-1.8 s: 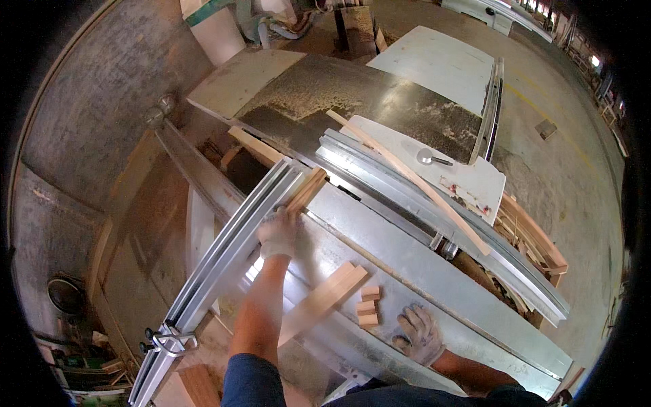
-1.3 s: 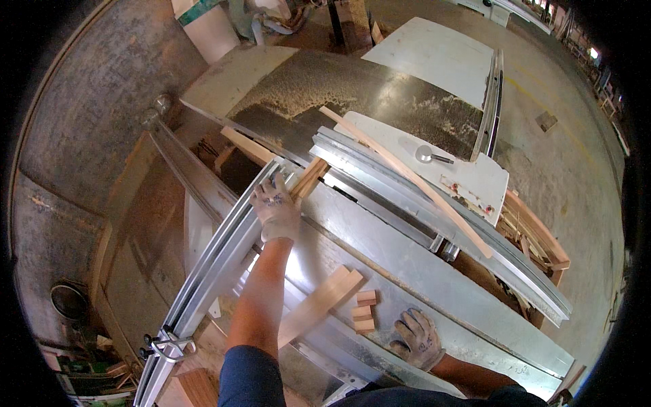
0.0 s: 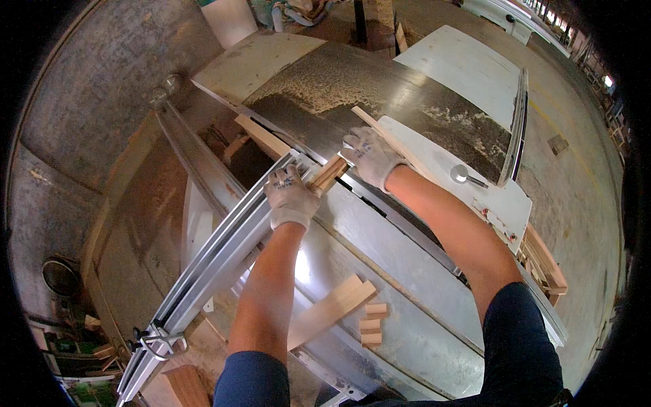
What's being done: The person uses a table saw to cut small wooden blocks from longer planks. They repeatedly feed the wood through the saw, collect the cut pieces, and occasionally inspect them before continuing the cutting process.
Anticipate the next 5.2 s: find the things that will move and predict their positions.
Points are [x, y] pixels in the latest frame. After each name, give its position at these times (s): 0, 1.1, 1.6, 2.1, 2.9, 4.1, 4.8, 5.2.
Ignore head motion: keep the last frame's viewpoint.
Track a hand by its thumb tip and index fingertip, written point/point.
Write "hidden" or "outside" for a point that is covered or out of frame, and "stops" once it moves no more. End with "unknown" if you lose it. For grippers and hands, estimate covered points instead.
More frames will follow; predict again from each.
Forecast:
bundle of short wooden strips: [323, 178] [313, 174] [310, 171] [302, 175] [321, 183] [324, 182] [332, 183] [330, 181]
saw sliding table with crosscut fence: [219, 254] [215, 246] [213, 243] [210, 244] [215, 260] [215, 261] [219, 257] [217, 256]
small cut wooden block pair: hidden hidden hidden [338, 164] [393, 323] [386, 327] stops
left hand: [318, 191]/[286, 169] [310, 188]/[278, 170] [304, 182]/[274, 164] [304, 179]/[277, 160] [319, 190]/[286, 163] [320, 203]/[310, 196] [329, 198]/[291, 171] [325, 196]/[290, 168]
right hand: [354, 167]/[343, 152] [335, 159]/[327, 153] [331, 157]/[322, 149] [343, 164]/[340, 150] [402, 342]/[403, 318] [403, 356]/[413, 333] stops

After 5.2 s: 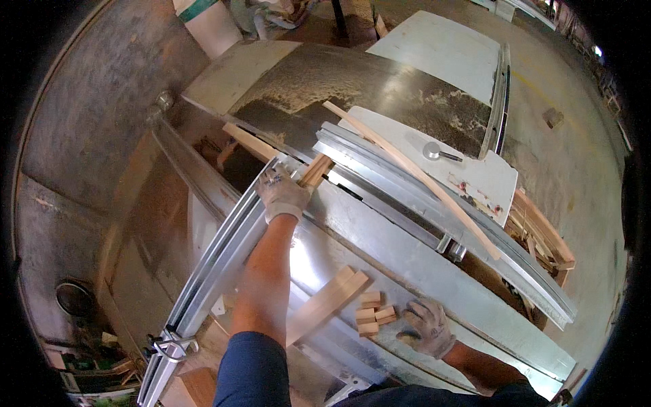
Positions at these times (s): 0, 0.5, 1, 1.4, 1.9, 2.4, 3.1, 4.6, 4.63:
bundle of short wooden strips: [313, 174] [311, 171] [307, 170] [307, 167] [303, 166] [301, 163] [287, 177] [294, 178] [299, 176]
saw sliding table with crosscut fence: [216, 252] [220, 254] [218, 252] [219, 248] [219, 248] [219, 246] [212, 251] [200, 246] [200, 246]
handful of small wooden blocks: [367, 314] [367, 314] [367, 314] [367, 314] [367, 314] [367, 314] [367, 314] [377, 333] [378, 335]
left hand: [310, 188]/[275, 165] [311, 184]/[277, 165] [308, 183]/[272, 164] [305, 179]/[272, 165] [301, 178]/[268, 160] [295, 174]/[265, 159] [283, 184]/[260, 161] [281, 197]/[269, 187] [291, 197]/[276, 183]
right hand: [401, 337]/[406, 313] [363, 184]/[359, 167] [322, 149]/[316, 146] [323, 150]/[315, 148] [320, 150]/[311, 146] [318, 148]/[309, 145] [326, 150]/[321, 138] [360, 356]/[363, 331] [364, 359]/[369, 333]

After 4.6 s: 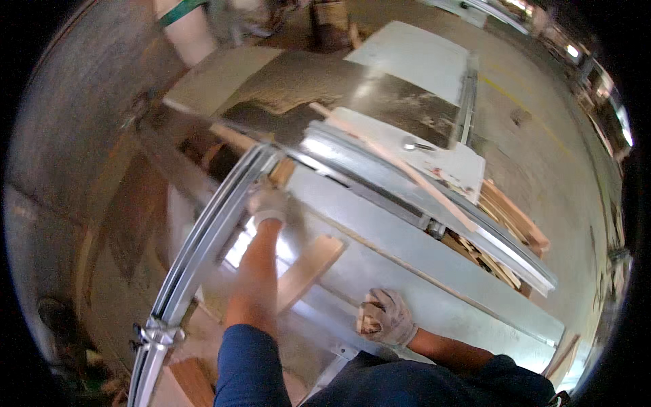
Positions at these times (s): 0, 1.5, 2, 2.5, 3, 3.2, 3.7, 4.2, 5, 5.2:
bundle of short wooden strips: [281, 174] [249, 392] stops
handful of small wooden blocks: [367, 318] [370, 281] [329, 321] [331, 330] [330, 328] [330, 337] outside outside stops
left hand: [275, 193]/[260, 182] [328, 382]/[314, 375] [270, 389]/[245, 385] [288, 405]/[267, 403] outside outside outside outside outside outside
right hand: [362, 333]/[362, 308] [366, 294]/[368, 275] [328, 338]/[322, 321] [333, 341]/[316, 333] [334, 344]/[318, 329] [327, 363]/[320, 346] outside outside [397, 402]/[401, 393] [415, 406]/[418, 397]

